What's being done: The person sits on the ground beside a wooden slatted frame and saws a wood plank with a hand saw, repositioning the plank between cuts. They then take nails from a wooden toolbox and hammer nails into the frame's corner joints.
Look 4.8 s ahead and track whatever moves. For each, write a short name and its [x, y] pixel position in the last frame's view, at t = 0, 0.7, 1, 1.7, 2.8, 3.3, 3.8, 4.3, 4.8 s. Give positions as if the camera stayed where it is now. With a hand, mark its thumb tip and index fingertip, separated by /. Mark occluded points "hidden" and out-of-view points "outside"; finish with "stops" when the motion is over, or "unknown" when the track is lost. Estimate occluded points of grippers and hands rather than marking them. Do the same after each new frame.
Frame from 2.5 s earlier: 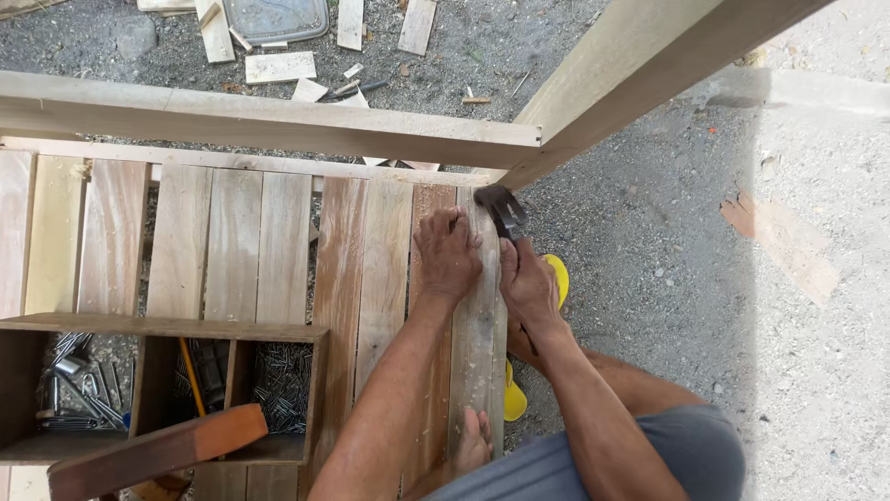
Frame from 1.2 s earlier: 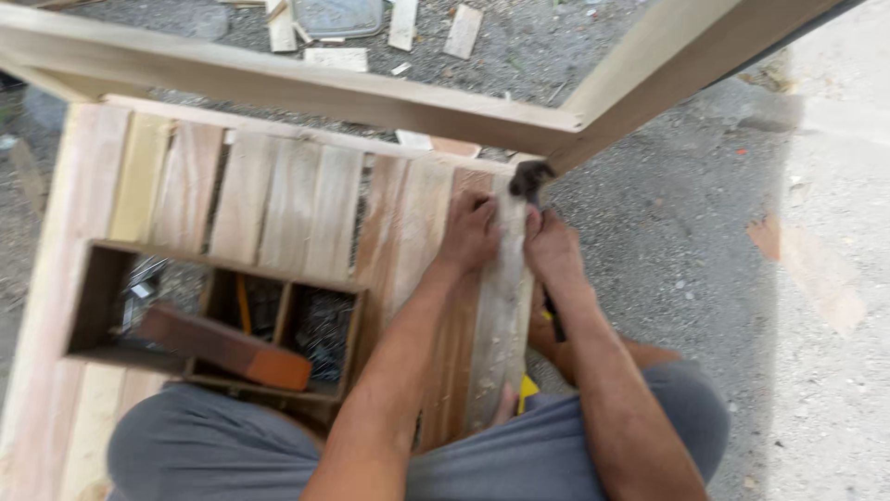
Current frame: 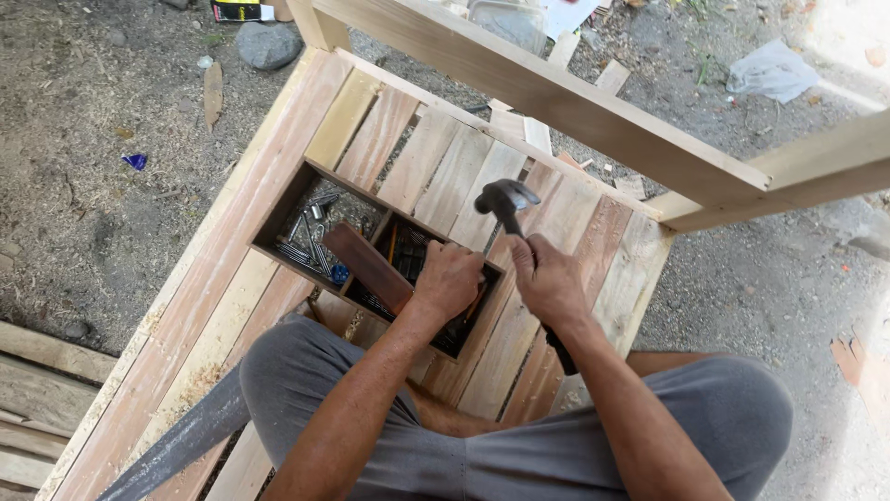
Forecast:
claw hammer with black handle: [510, 223] [428, 136] [358, 61] [356, 49] [362, 47] [346, 51] [345, 59] [365, 58] [346, 62]
left hand: [477, 273]/[474, 274] [342, 98]/[348, 93] [328, 63]/[329, 54] [339, 70]/[340, 66] [337, 78]/[340, 65] [329, 79]/[328, 55] stops
right hand: [515, 241]/[521, 265] [432, 153]/[448, 169] [369, 83]/[388, 102] [362, 67]/[382, 84] [354, 64]/[366, 63] [363, 77]/[375, 79] [359, 84]/[373, 91] [358, 71]/[367, 67] [357, 85]/[378, 97]

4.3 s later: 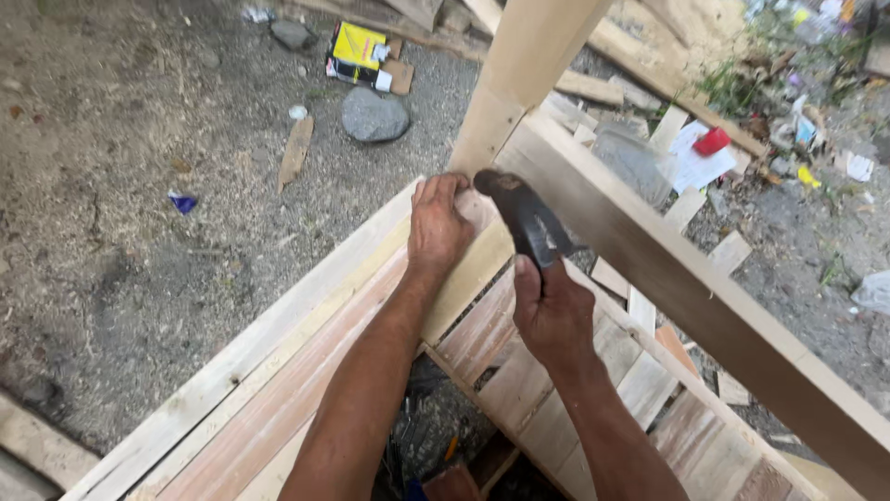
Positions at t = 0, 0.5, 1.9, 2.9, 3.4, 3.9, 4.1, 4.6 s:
claw hammer with black handle: [528, 231] [493, 215] [560, 383] [564, 385] [540, 343] [555, 254] [560, 249] [534, 252]
left hand: [454, 208]/[463, 183] [456, 207]/[463, 183] outside [509, 255]/[514, 244] [483, 241]/[483, 232] [498, 234]/[498, 228] [499, 233]/[499, 229] [493, 236]/[496, 224]
right hand: [518, 248]/[523, 236] [500, 248]/[515, 261] [560, 404]/[572, 406] [565, 410]/[574, 415] [542, 371]/[545, 381] [554, 284]/[566, 297] [554, 279]/[566, 289] [543, 279]/[557, 290]

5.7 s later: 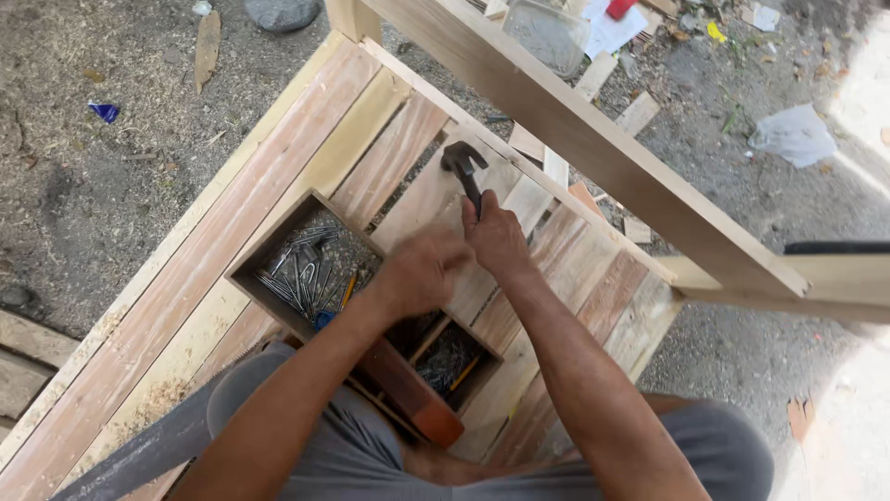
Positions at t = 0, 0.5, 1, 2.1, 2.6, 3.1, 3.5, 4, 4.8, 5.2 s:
claw hammer with black handle: [469, 180] [484, 234] [491, 238] [505, 215] [472, 113] [460, 113] [469, 115] [499, 209] [516, 304] [510, 293]
left hand: [454, 266]/[456, 263] [458, 350]/[449, 353] [462, 344]/[461, 340] [416, 111]/[418, 93] [431, 119]/[431, 113] [432, 121]/[432, 109] [431, 122]/[431, 109] [458, 182]/[459, 178] [443, 319]/[438, 320] [444, 325]/[440, 323]
right hand: [466, 203]/[482, 212] [484, 252]/[501, 262] [490, 257]/[505, 268] [498, 237]/[506, 254] [468, 135]/[485, 155] [456, 141]/[473, 157] [457, 139]/[473, 147] [496, 228]/[509, 246] [515, 337]/[524, 331] [512, 326]/[519, 321]

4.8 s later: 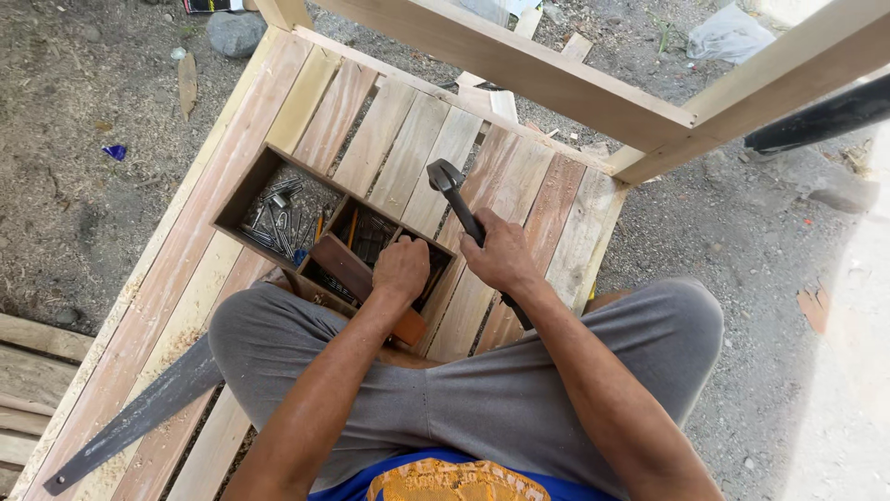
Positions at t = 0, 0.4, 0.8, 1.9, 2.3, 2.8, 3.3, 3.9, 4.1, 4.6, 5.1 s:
claw hammer with black handle: [460, 207] [454, 200] [442, 115] [424, 87] [424, 88] [425, 96] [434, 93] [436, 90] [429, 98] [429, 98] [442, 91]
small metal nail: hidden hidden hidden [417, 123] [421, 127] [420, 124] [385, 78] [406, 90] hidden hidden hidden
left hand: [418, 256]/[416, 259] [414, 253]/[411, 253] [417, 132]/[417, 130] [419, 123]/[421, 128] [423, 132]/[428, 127] [420, 124]/[421, 123] [391, 94]/[389, 91] [406, 96]/[405, 91] stops
right hand: [465, 235]/[475, 233] [460, 226]/[470, 225] [443, 130]/[458, 151] [416, 111]/[421, 116] [419, 107]/[428, 109] [419, 119]/[426, 123] [437, 116]/[451, 123] [440, 115]/[456, 122] [436, 118]/[449, 122] [438, 121]/[450, 125] [437, 111]/[450, 117]

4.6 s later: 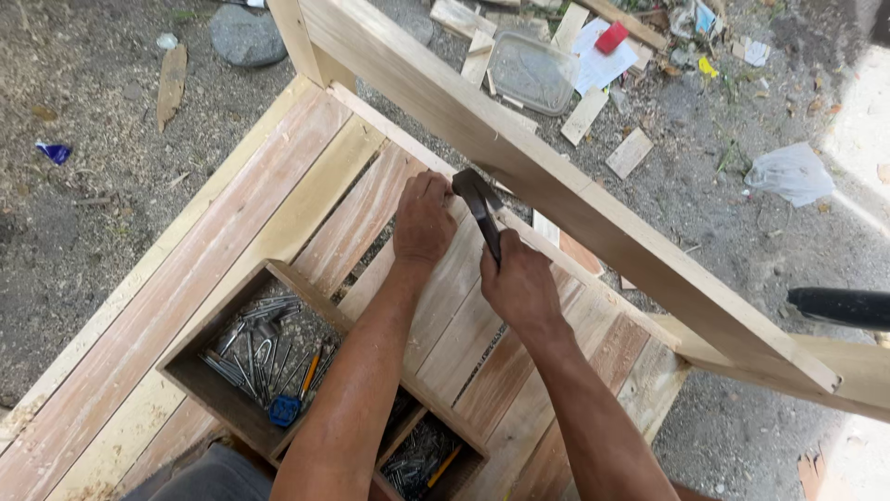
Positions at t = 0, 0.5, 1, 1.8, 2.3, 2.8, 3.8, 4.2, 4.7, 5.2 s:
claw hammer with black handle: [484, 217] [506, 225] [538, 242] [537, 260] [523, 259] [523, 250] [570, 278] [574, 304] [574, 294] [548, 282]
left hand: [446, 200]/[449, 191] [450, 209]/[452, 198] [512, 279]/[523, 262] [483, 220]/[484, 215] [481, 225]/[485, 215] [477, 225]/[484, 215] [537, 311]/[549, 287] [501, 246]/[505, 240] [510, 247]/[515, 242] [507, 252]/[512, 236]
right hand: [489, 250]/[501, 255] [495, 249]/[508, 257] [526, 276]/[535, 283] [531, 289]/[543, 300] [524, 286]/[532, 294] [520, 287]/[530, 290] [555, 305]/[555, 303] [562, 326]/[563, 330] [579, 325]/[569, 333] [554, 307]/[551, 316]

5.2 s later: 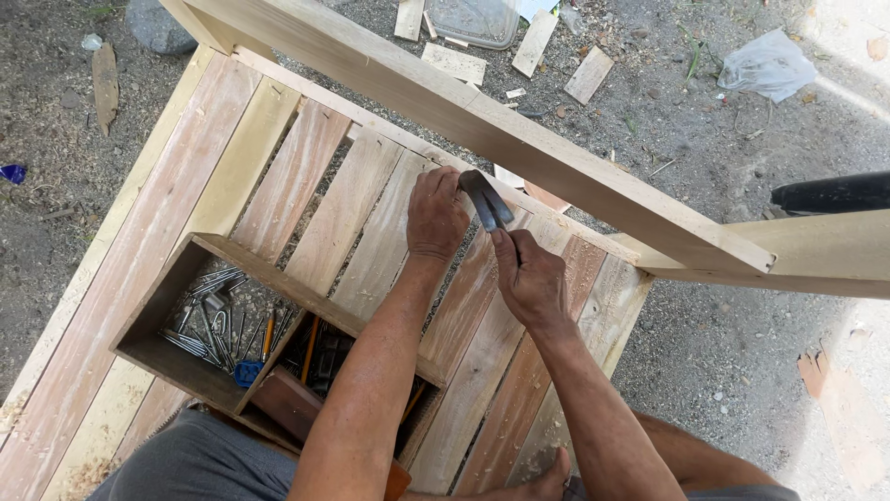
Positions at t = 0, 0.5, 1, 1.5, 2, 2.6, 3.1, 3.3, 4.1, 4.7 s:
claw hammer with black handle: [491, 213] [519, 215] [510, 220] [522, 253] [501, 307] [517, 297] [510, 285] [560, 263] [575, 248] [577, 254]
left hand: [456, 193]/[458, 175] [456, 193]/[462, 183] [458, 189]/[462, 180] [459, 207]/[456, 192] [389, 333]/[384, 333] [384, 340]/[379, 345] [451, 273]/[453, 261] [480, 226]/[484, 217] [510, 213]/[511, 208] [511, 213]/[512, 209]
right hand: [498, 236]/[501, 247] [513, 237]/[514, 237] [509, 241]/[509, 228] [514, 277]/[526, 272] [511, 342]/[518, 330] [522, 339]/[531, 335] [511, 324]/[514, 327] [557, 298]/[563, 299] [575, 288]/[577, 293] [564, 286]/[568, 282]

